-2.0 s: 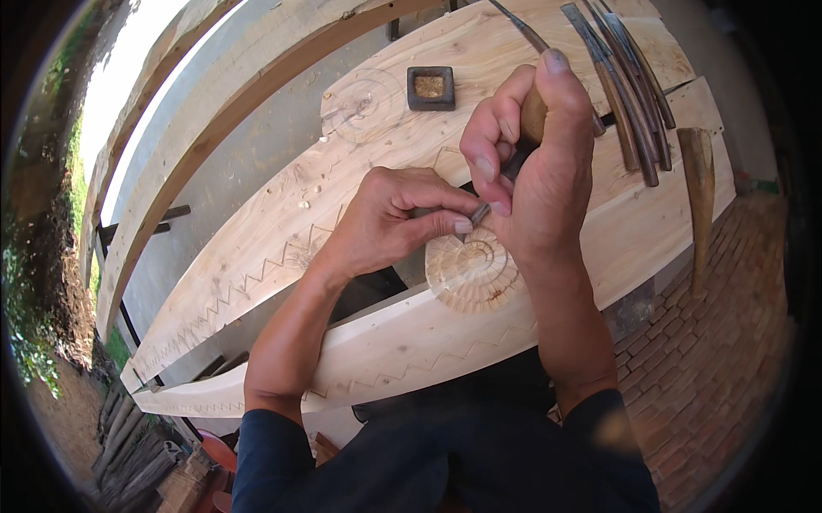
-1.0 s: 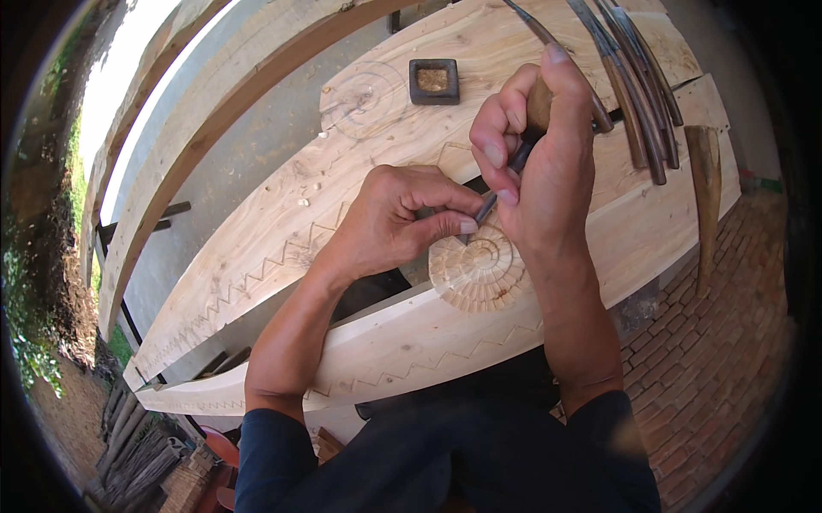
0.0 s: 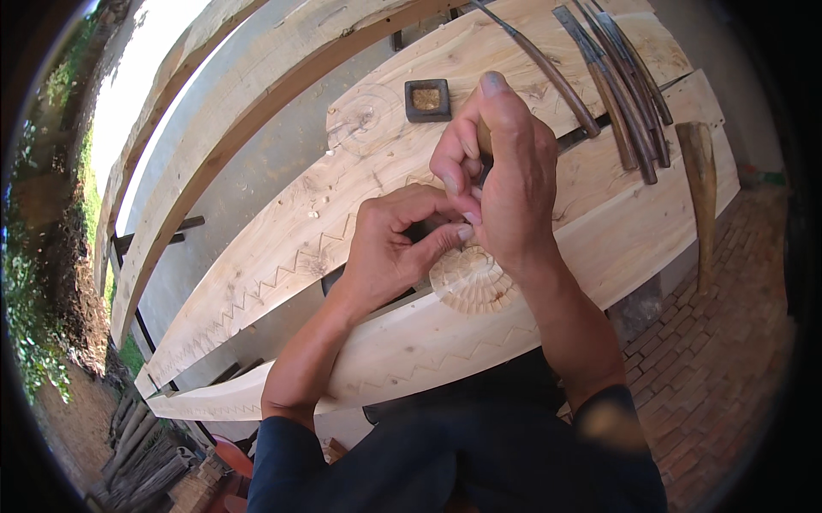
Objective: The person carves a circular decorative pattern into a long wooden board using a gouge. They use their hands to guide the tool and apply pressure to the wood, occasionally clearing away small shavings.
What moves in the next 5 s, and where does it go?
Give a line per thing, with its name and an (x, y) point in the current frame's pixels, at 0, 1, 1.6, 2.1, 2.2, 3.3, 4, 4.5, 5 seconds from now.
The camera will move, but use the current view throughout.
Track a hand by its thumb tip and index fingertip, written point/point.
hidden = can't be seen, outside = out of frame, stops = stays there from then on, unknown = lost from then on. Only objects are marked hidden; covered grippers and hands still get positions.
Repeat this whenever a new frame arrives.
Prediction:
wood-handled carving gouge: (483, 169) (411, 331) stops
left hand: (463, 235)/(464, 212) (455, 266)/(447, 252) (453, 270)/(444, 255) (448, 279)/(438, 262) (444, 286)/(435, 269) (448, 273)/(436, 251) (452, 272)/(438, 249) (448, 276)/(433, 251) (447, 280)/(432, 253)
right hand: (492, 74)/(467, 151) (337, 414)/(378, 375) (335, 411)/(378, 373) (328, 406)/(379, 366) (324, 400)/(377, 361) (325, 404)/(374, 370) (328, 403)/(366, 364) (330, 411)/(382, 371) (327, 403)/(373, 357)

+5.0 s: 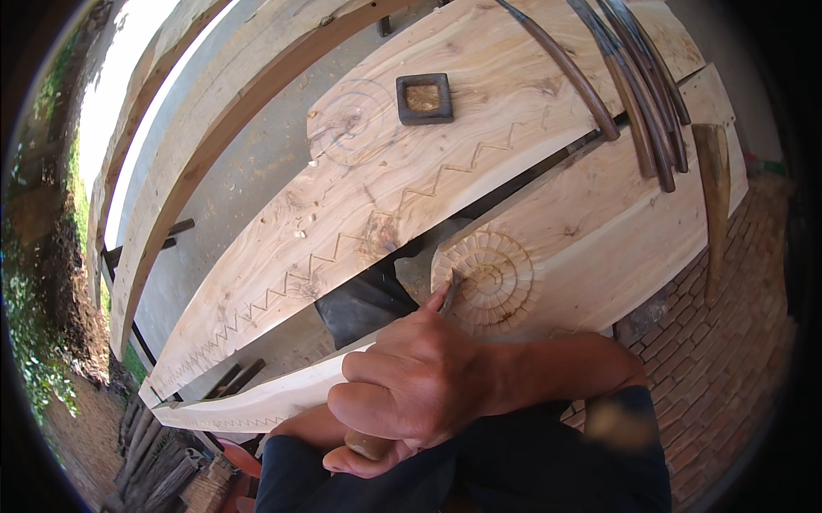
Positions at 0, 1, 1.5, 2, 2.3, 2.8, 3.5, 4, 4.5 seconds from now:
wood-handled carving gouge: (417, 359) (484, 392) (546, 236) (542, 234) (537, 237) (490, 242) (529, 231) (526, 226) (515, 211)
left hand: (449, 291)/(433, 262) (477, 350)/(463, 306) (491, 356)/(485, 302) (491, 358)/(485, 301) (492, 358)/(485, 299) (490, 363)/(489, 334) (490, 360)/(489, 311) stops
right hand: (332, 451)/(377, 404) (408, 427)/(448, 344) (650, 125)/(574, 191) (647, 126)/(571, 194) (639, 121)/(564, 200) (573, 103)/(508, 201) (625, 96)/(559, 190) (615, 100)/(545, 181) (572, 81)/(528, 177)

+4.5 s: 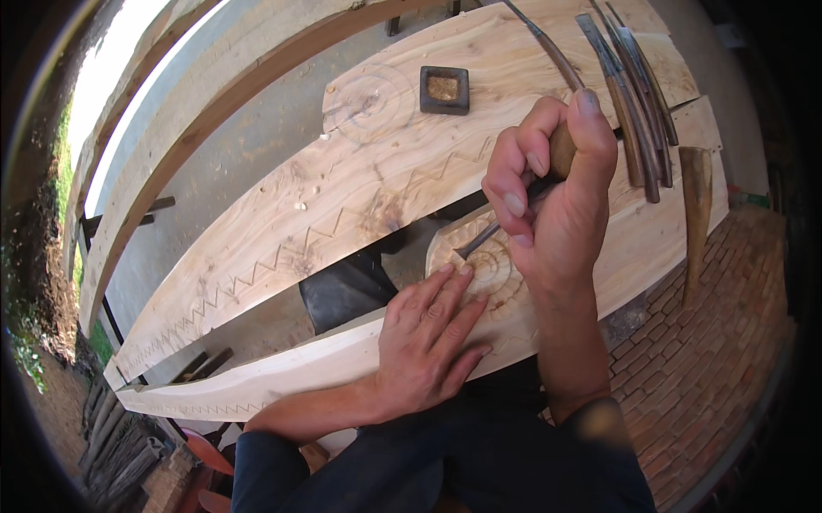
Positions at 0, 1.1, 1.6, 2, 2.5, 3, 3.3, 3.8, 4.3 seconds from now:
wood-handled carving gouge: (532, 192) (582, 344) (609, 303) (604, 191) (527, 19) (577, 185) (586, 204) (487, 339) (447, 351)
left hand: (481, 345)/(482, 297) (502, 393)/(505, 391) (492, 401)/(493, 394) (487, 342)/(499, 319) (475, 317)/(477, 293) (480, 333)/(482, 309) (519, 352)/(522, 295) (473, 323)/(490, 296) (469, 327)/(470, 294)
right hand: (593, 87)/(545, 164) (668, 242)/(631, 296) (717, 197)/(679, 257) (697, 61)/(673, 127) outside (699, 89)/(631, 143) (700, 151)/(632, 148) (497, 494)/(510, 418) (360, 495)/(373, 429)

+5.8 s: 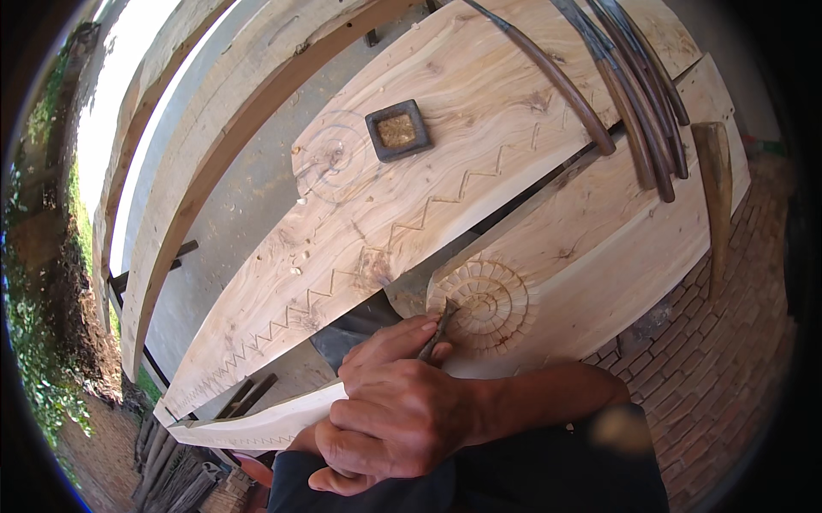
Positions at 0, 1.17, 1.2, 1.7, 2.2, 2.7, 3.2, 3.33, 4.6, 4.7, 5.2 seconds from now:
wood-handled carving gouge: (411, 380) (541, 283) (537, 306) (414, 385) (413, 382) (411, 384) (407, 367) (405, 367) (561, 272) (560, 260) (550, 253)
left hand: (438, 347)/(426, 326) (439, 329)/(434, 311) (444, 333)/(439, 315) (453, 330)/(432, 322) (454, 331)/(431, 325) (452, 335)/(429, 330) (390, 333)/(408, 324) (403, 324)/(424, 314) (525, 365)/(514, 319) (524, 361)/(514, 314) (522, 359)/(518, 314)
right hand: (318, 469)/(347, 431) (648, 212)/(557, 227) (630, 265)/(544, 252) (330, 464)/(376, 435) (333, 456)/(379, 435) (328, 458)/(376, 433) (318, 439)/(363, 423) (314, 432)/(360, 418) (675, 161)/(603, 215) (669, 151)/(605, 204) (654, 140)/(593, 192)

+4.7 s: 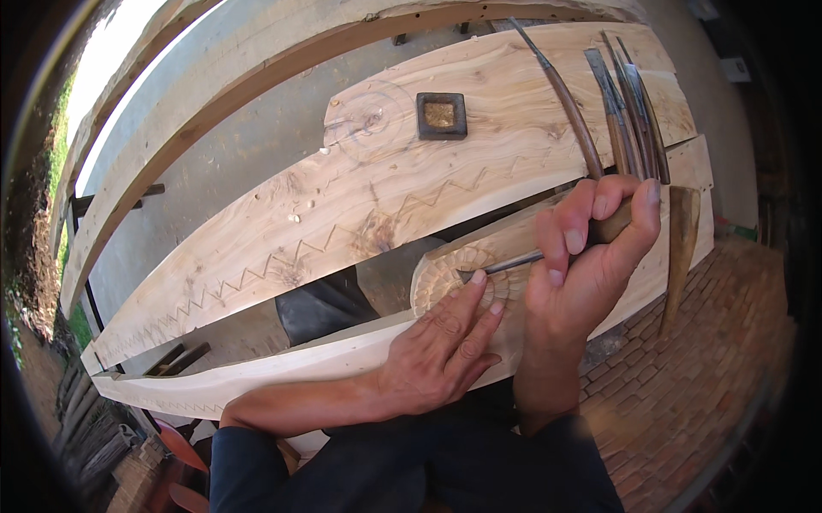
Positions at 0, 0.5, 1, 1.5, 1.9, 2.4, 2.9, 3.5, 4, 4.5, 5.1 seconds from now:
wood-handled carving gouge: (564, 246) (554, 242) (550, 236) (571, 254) (561, 253) (559, 251) (555, 255) (560, 268) (393, 353) stops
left hand: (493, 355)/(498, 303) (492, 352)/(501, 304) (493, 353)/(508, 319) (490, 356)/(499, 339) (488, 349)/(499, 309) (486, 349)/(497, 307) (487, 346)/(497, 306) (487, 361)/(497, 339) (424, 357)/(430, 313) (373, 324)/(389, 309) (405, 348)/(418, 313)
right hand: (659, 180)/(606, 208) (649, 172)/(598, 199) (637, 161)/(589, 195) (691, 210)/(631, 224) (665, 200)/(611, 220) (662, 196)/(608, 216) (656, 197)/(602, 224) (678, 216)/(621, 234) (279, 440)/(347, 398) (285, 432)/(335, 390) (285, 427)/(340, 387)

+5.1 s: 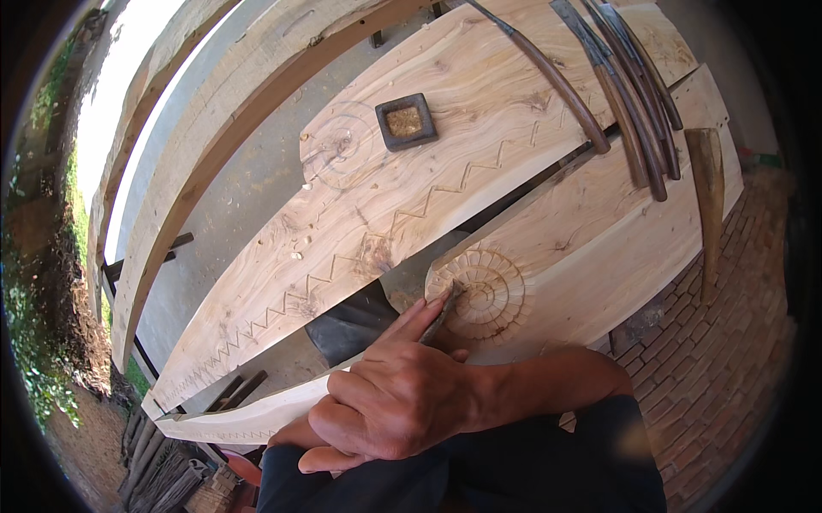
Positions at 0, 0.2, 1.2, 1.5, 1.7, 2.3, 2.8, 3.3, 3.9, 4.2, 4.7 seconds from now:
wood-handled carving gouge: (407, 364) (406, 365) (395, 357) (388, 344) (386, 347) (555, 235) (540, 241) (533, 240) (531, 240) (529, 236) (522, 235)
left hand: (426, 360)/(440, 320) (427, 362)/(440, 322) (439, 367)/(440, 317) (444, 364)/(440, 315) (444, 350)/(434, 302) (481, 359)/(481, 332) (483, 357)/(481, 319) (484, 356)/(480, 316) (485, 371)/(487, 355) (485, 357)/(482, 333) (485, 355)/(480, 329)
right hand: (310, 451)/(354, 411) (310, 454)/(366, 415) (295, 442)/(344, 397) (286, 411)/(333, 379) (289, 404)/(330, 383) (697, 134)/(614, 163) (663, 136)/(578, 167) (649, 132)/(565, 169) (644, 120)/(578, 171) (634, 114)/(566, 165) (624, 115)/(556, 162)

